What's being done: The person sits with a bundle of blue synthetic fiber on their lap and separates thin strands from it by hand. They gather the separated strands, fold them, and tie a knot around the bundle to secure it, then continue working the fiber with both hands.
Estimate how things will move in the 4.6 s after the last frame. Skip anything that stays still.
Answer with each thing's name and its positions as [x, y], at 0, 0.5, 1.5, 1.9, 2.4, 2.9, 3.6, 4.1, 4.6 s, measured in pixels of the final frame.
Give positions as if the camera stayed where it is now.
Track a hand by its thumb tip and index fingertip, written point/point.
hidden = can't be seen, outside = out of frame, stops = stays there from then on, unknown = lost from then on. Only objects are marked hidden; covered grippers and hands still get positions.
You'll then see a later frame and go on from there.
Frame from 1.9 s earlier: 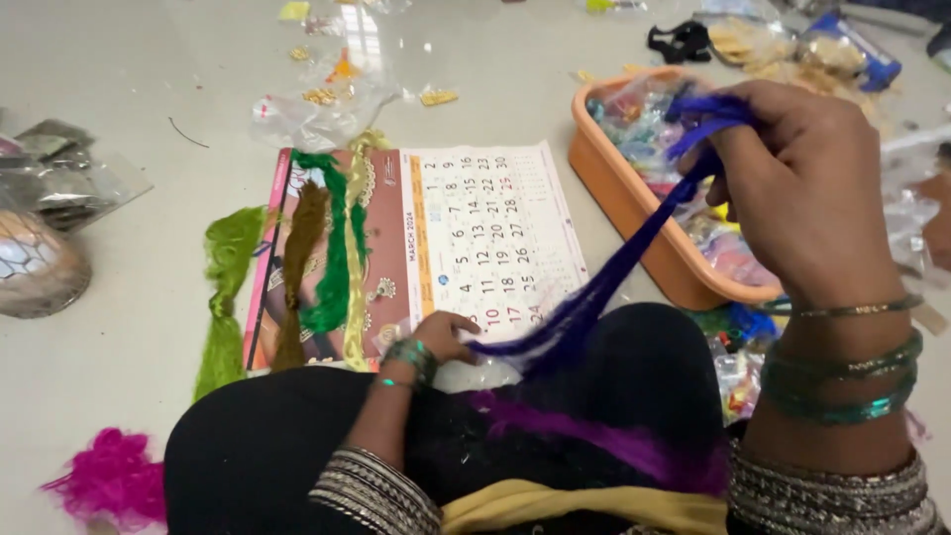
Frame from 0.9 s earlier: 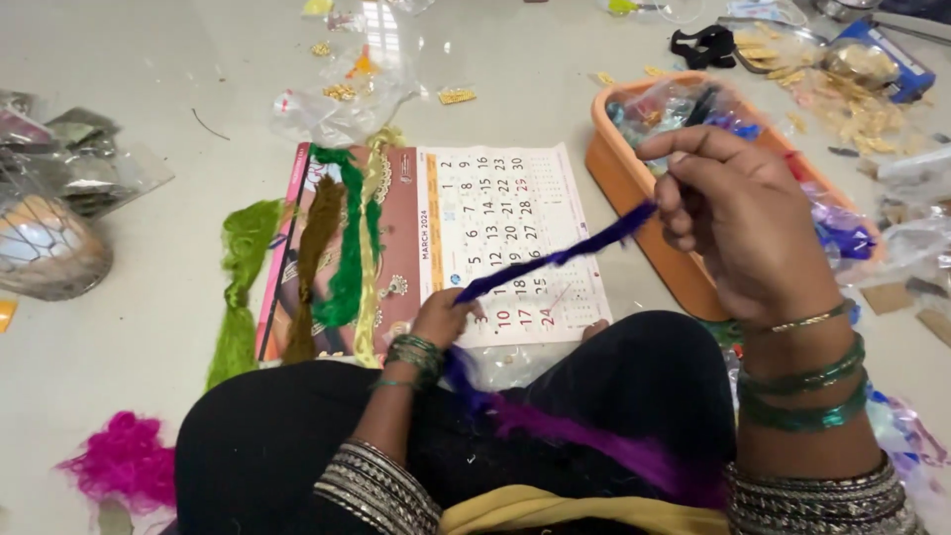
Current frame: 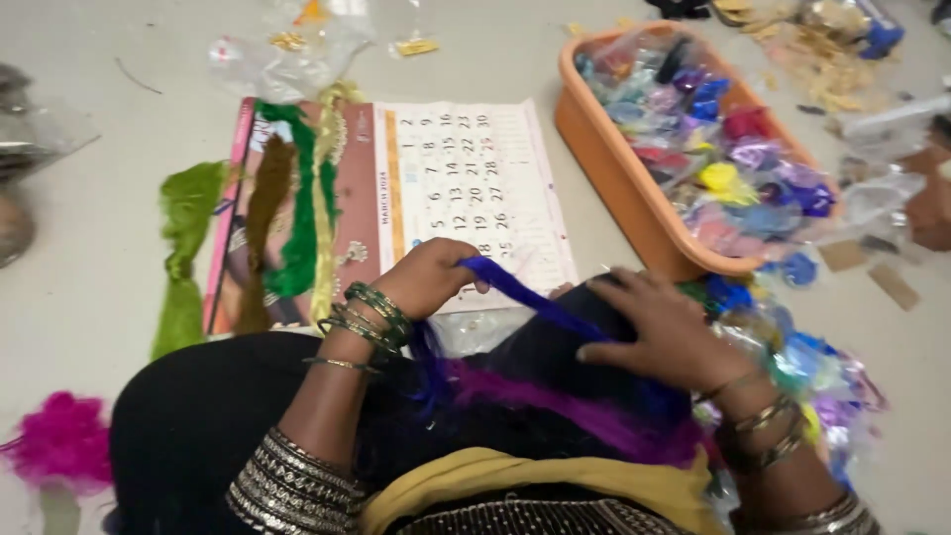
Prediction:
dark blue fiber bundle: [528, 297] [545, 221] [501, 214] [521, 208] [566, 120] [451, 206] [494, 194] [563, 150] [438, 194]
left hand: [474, 277]/[481, 286] [438, 261]/[443, 266] [472, 242]/[492, 266] [498, 245]/[511, 257] [491, 307]/[486, 272] [483, 232]/[473, 195] [411, 256]/[419, 279] [435, 259]/[436, 254] [449, 212]/[452, 198]
right hand: [596, 334]/[600, 273] [637, 231]/[611, 241] [542, 211]/[530, 224] [541, 223]/[527, 202] [608, 39]/[615, 24] [439, 234]/[438, 213] [602, 152]/[594, 133] [652, 68]/[645, 45] [440, 178]/[443, 161]

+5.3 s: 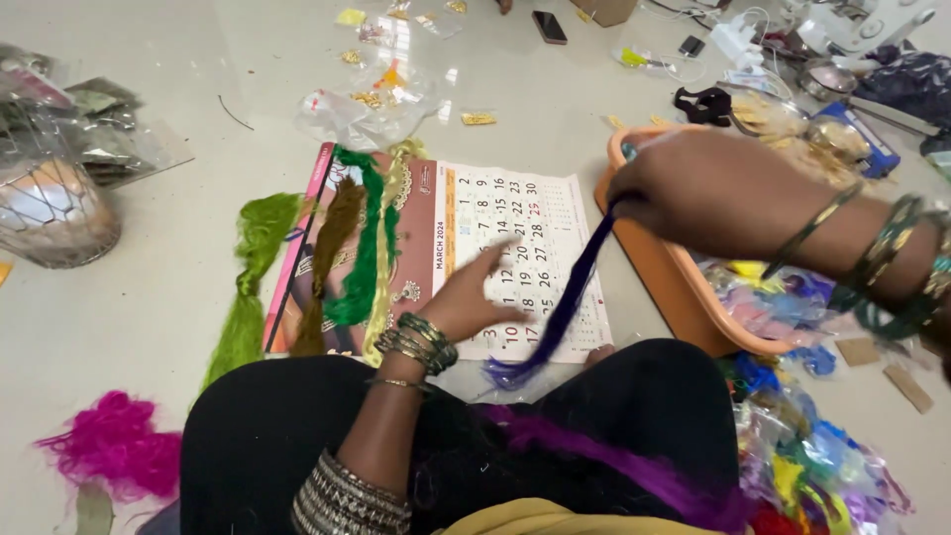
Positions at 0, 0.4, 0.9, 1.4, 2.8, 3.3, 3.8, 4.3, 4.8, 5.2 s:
dark blue fiber bundle: [599, 238] [574, 233] [486, 284] [474, 265] [480, 259] [490, 262] [487, 261] [495, 259] [490, 265] [484, 260]
left hand: [531, 329]/[519, 245] [544, 276]/[555, 295] [466, 266]/[494, 281] [448, 243]/[497, 275] [482, 270]/[476, 260] [490, 266]/[490, 253] [479, 259]/[489, 271] [484, 268]/[486, 268] [482, 275]/[479, 261] [472, 271]/[470, 258]
right hand: [626, 206]/[637, 201] [610, 228]/[601, 213] [573, 379]/[532, 344] [521, 241]/[508, 247] [495, 274]/[502, 275] [518, 258]/[520, 270] [505, 262]/[490, 248] [520, 254]/[516, 255] [525, 259]/[527, 265] [520, 251]/[515, 262]

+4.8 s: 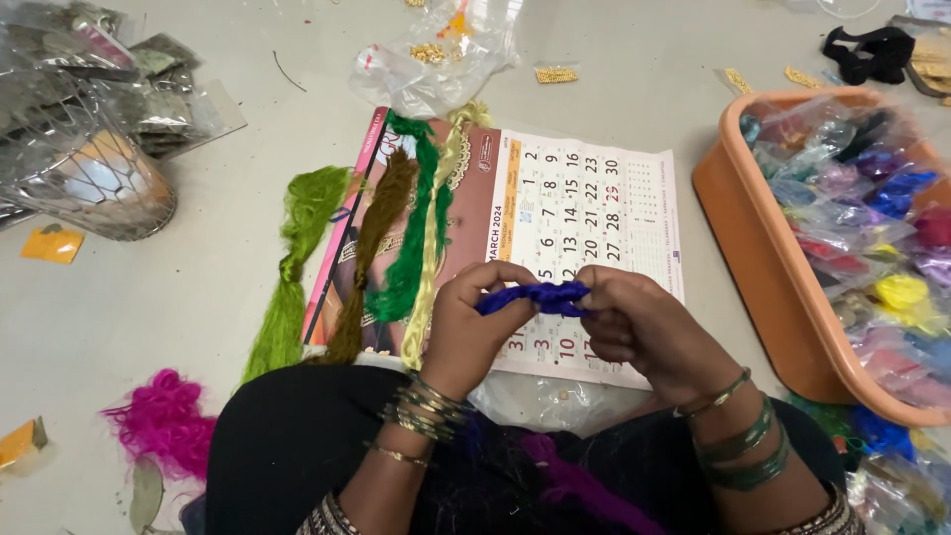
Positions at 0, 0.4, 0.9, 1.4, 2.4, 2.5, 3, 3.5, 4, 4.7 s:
dark blue fiber bundle: [544, 297] [537, 289] [541, 291] [530, 283] [530, 286] [526, 284] [526, 287] [533, 298] [559, 278] [574, 314]
left hand: [532, 308]/[531, 289] [521, 300]/[521, 284] [528, 305]/[529, 289] [523, 292]/[526, 291] [514, 291]/[521, 297] [513, 291]/[523, 299] [516, 291]/[526, 304] [526, 308]/[514, 285] [520, 304]/[514, 304] [587, 342]/[582, 280]
right hand: [589, 295]/[591, 303] [584, 285]/[576, 297] [587, 276]/[573, 264] [572, 290]/[561, 290] [621, 260]/[601, 262] [646, 256]/[627, 274] [562, 294]/[535, 270] [571, 314]/[564, 305] [601, 266]/[606, 244] [580, 324]/[580, 292]

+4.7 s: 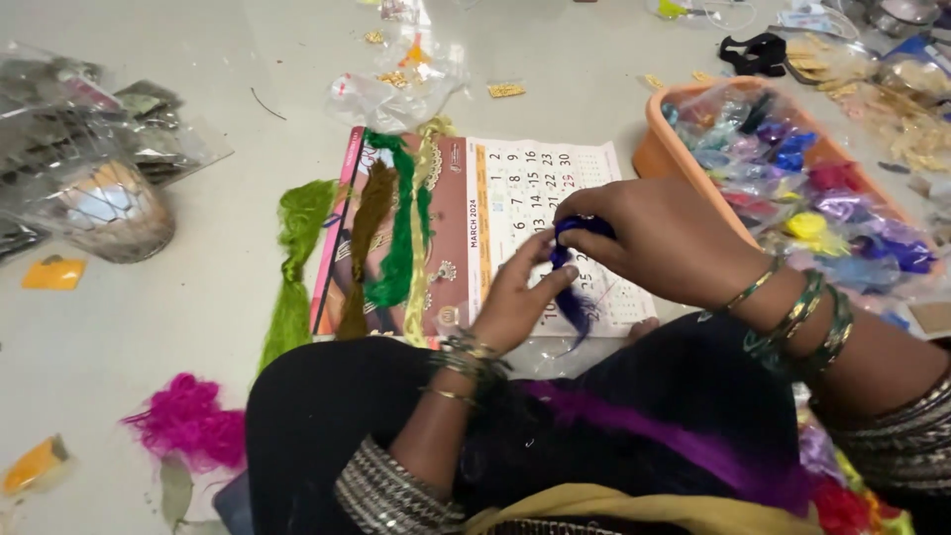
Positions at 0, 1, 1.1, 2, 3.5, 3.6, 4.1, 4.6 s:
dark blue fiber bundle: [562, 250] [659, 329] [656, 325] [541, 244] [553, 246] [552, 251] [585, 243] [606, 243]
left hand: [573, 278]/[561, 235] [606, 319]/[604, 340] [597, 308]/[595, 332] [531, 256]/[517, 214] [556, 270]/[549, 253] [557, 272]/[549, 259] [561, 273]/[566, 283] [562, 289]/[566, 294]
right hand: [571, 238]/[566, 222] [767, 369]/[763, 331] [757, 362]/[752, 333] [536, 220]/[573, 212] [555, 232]/[578, 223] [557, 238]/[583, 231] [604, 233]/[636, 229] [628, 225]/[661, 223]

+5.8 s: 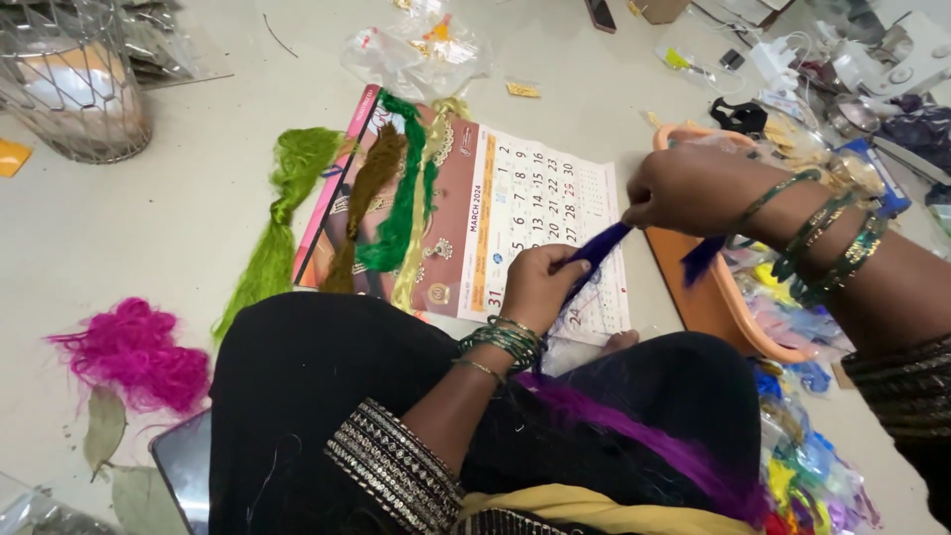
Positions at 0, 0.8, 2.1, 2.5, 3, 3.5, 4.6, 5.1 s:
dark blue fiber bundle: [606, 241] [614, 256] [594, 269] [614, 244] [607, 267] [603, 243] [629, 232] [675, 243]
left hand: [586, 265]/[587, 262] [579, 294]/[586, 290] [612, 263]/[595, 225] [554, 269]/[548, 272] [570, 311]/[561, 233] [538, 270]/[540, 263] [474, 326]/[490, 270] [399, 176]/[386, 142]
right hand: [627, 219]/[648, 218] [640, 231]/[669, 228] [602, 247]/[621, 256] [633, 247]/[640, 233] [614, 249]/[629, 245] [629, 234]/[645, 234] [659, 214]/[678, 214] [689, 217]/[705, 214]

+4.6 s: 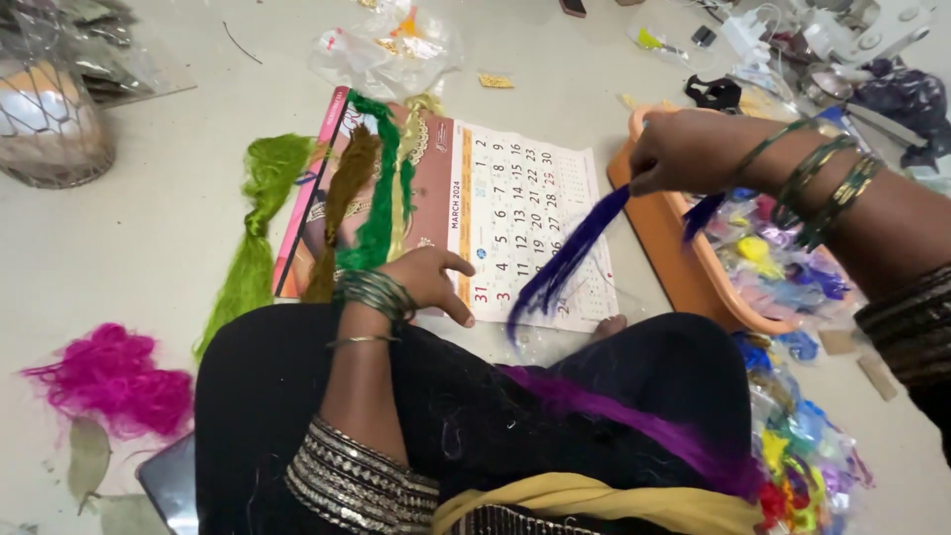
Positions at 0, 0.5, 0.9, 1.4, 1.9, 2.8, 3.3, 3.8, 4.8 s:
dark blue fiber bundle: [606, 213] [653, 220] [571, 252] [615, 237] [654, 241] [582, 248] [588, 212] [573, 218] [574, 211]
left hand: [462, 321]/[473, 264] [370, 177]/[353, 144] [614, 265]/[591, 188] [581, 250]/[580, 284] [562, 315]/[558, 265] [586, 264]/[580, 275] [541, 236]/[536, 264] [521, 273]/[517, 261] [555, 238]/[555, 255]
right hand: [634, 192]/[653, 190] [664, 192]/[680, 188] [577, 261]/[592, 250] [667, 222]/[665, 228] [679, 221]/[678, 217] [594, 247]/[593, 243] [628, 203]/[622, 198] [610, 195]/[600, 187] [597, 206]/[590, 196]

